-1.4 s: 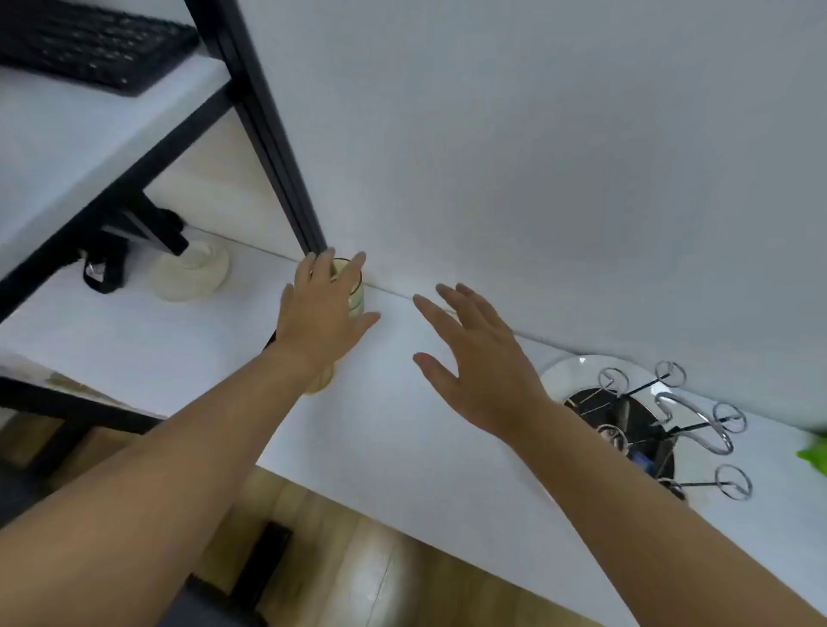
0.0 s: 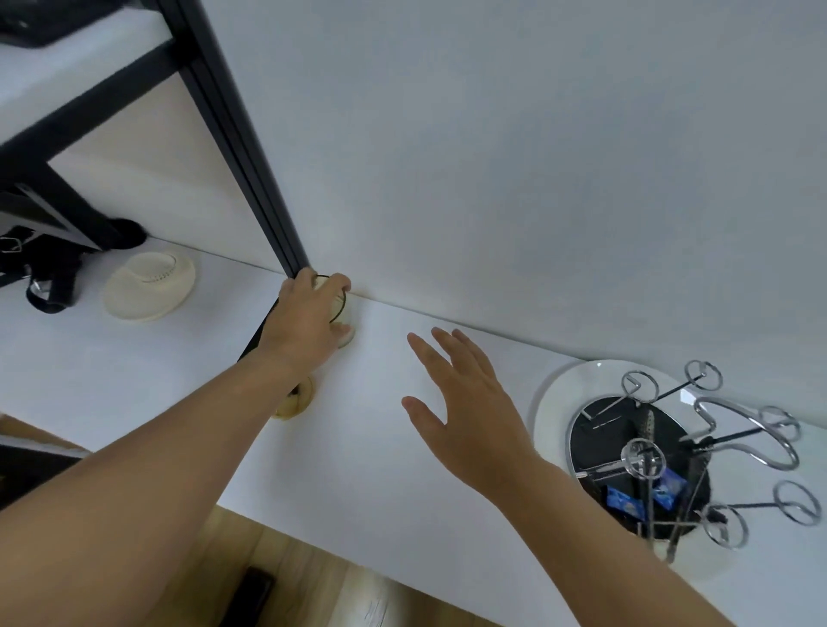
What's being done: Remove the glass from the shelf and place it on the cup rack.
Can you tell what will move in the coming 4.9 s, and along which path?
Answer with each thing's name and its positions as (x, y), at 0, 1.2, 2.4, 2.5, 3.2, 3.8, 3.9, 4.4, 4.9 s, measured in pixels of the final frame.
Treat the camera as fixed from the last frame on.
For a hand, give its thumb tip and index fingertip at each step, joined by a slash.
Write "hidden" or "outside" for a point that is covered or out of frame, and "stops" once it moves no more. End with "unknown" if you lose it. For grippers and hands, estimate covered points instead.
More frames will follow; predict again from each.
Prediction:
pale smoky-yellow glass: (332, 308) outside (764, 559) (739, 548) (692, 532) (741, 546) (756, 545) (787, 530) (791, 523)
chrome cup rack with black base: (653, 459) (653, 459) (653, 459) (653, 459) (653, 459) (677, 481) (682, 485) (685, 493) (700, 504)
left hand: (345, 326)/(346, 290) outside (617, 496)/(645, 440) (616, 493)/(643, 435) (632, 495)/(641, 438) (694, 551)/(680, 484) (712, 573)/(699, 501) (649, 490)/(662, 440) (633, 496)/(644, 448)
right hand: (408, 394)/(414, 329) outside (733, 546)/(790, 454) (708, 539)/(761, 451) (669, 532)/(703, 452) (702, 554)/(750, 459) (720, 560)/(765, 464) (776, 547)/(799, 470) (776, 550)/(780, 475)

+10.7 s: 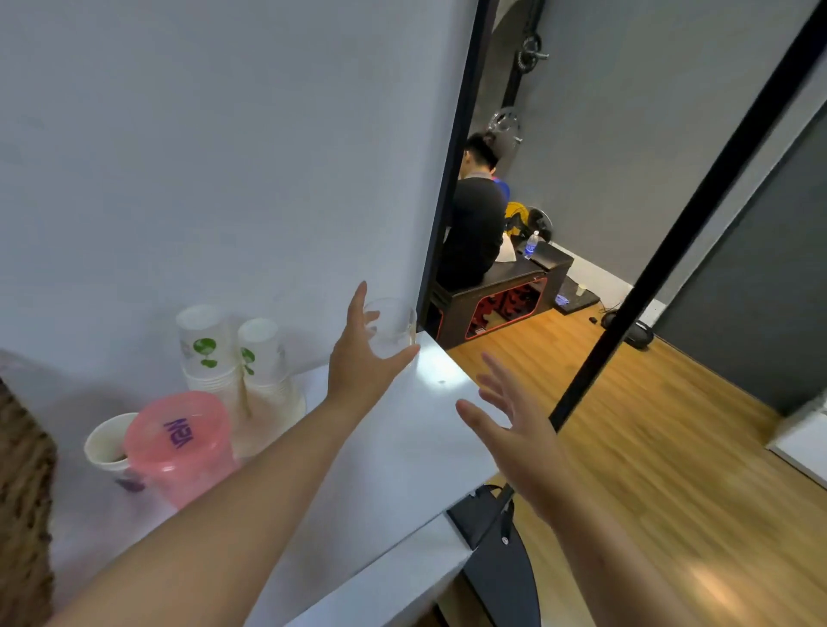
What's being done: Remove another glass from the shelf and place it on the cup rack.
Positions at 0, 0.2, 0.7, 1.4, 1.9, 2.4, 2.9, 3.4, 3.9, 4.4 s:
clear glass with bear face: (389, 328) (417, 370) hidden hidden hidden hidden hidden hidden hidden hidden
left hand: (422, 346)/(364, 287) (429, 352)/(359, 276) (390, 603)/(185, 405) unknown
right hand: (457, 400)/(484, 348) (473, 396)/(501, 337) (374, 614)/(407, 438) unknown

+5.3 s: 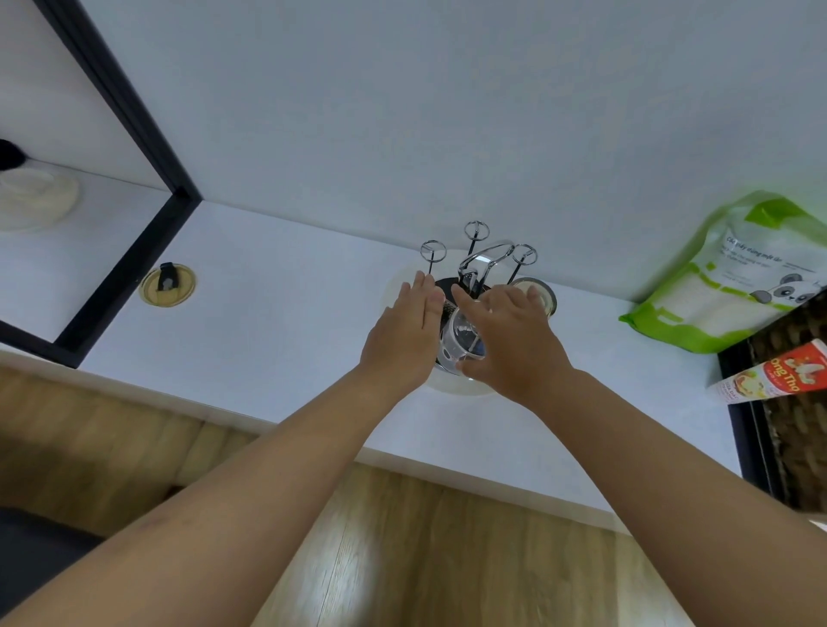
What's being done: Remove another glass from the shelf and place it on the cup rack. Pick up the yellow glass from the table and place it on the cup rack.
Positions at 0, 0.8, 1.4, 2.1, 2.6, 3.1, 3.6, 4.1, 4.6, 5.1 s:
pale smoky-yellow glass: (534, 299) (534, 299) (525, 268) (512, 258) (512, 258) (512, 258) (512, 258) (512, 258) (512, 258) hidden
clear glass with bear face: (463, 339) (477, 337) (503, 329) (524, 314) (524, 314) (524, 314) (524, 314) (524, 314) (524, 314) hidden
left hand: (436, 292)/(429, 272) (446, 317)/(436, 287) (468, 341)/(463, 305) (467, 348)/(462, 303) (465, 350)/(461, 304) (462, 342)/(462, 299) (661, 71)/outside unknown
right hand: (458, 362)/(462, 288) (465, 350)/(482, 278) (489, 354)/(511, 272) (519, 340)/(527, 275) (516, 349)/(529, 281) (526, 354)/(539, 277) (789, 195)/outside unknown

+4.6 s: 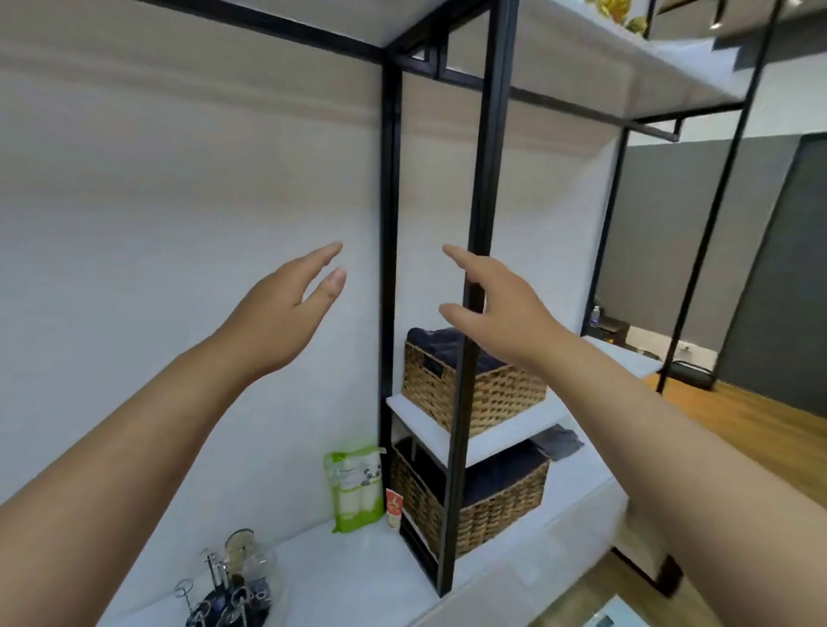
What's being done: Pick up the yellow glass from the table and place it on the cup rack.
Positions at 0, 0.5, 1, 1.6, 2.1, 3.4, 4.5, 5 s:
left hand: (339, 269)/(338, 239) (664, 310)/(661, 276) outside outside unknown
right hand: (445, 301)/(447, 242) outside outside unknown

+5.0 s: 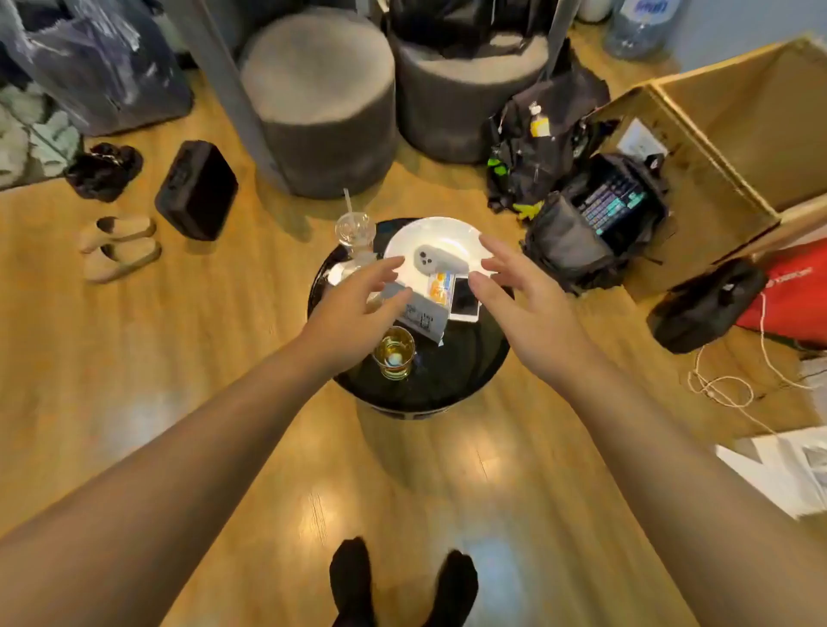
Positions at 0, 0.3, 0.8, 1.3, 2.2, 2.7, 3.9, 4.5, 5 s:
amber glass with brown sleeve: (394, 352) (394, 352) (399, 345) (406, 321) hidden hidden hidden hidden hidden
left hand: (409, 287)/(402, 252) (423, 361)/(396, 322) (418, 363)/(392, 319) (428, 343)/(401, 293) unknown
right hand: (473, 271)/(482, 231) (439, 341)/(446, 309) (424, 357)/(435, 324) (422, 368)/(433, 309) unknown

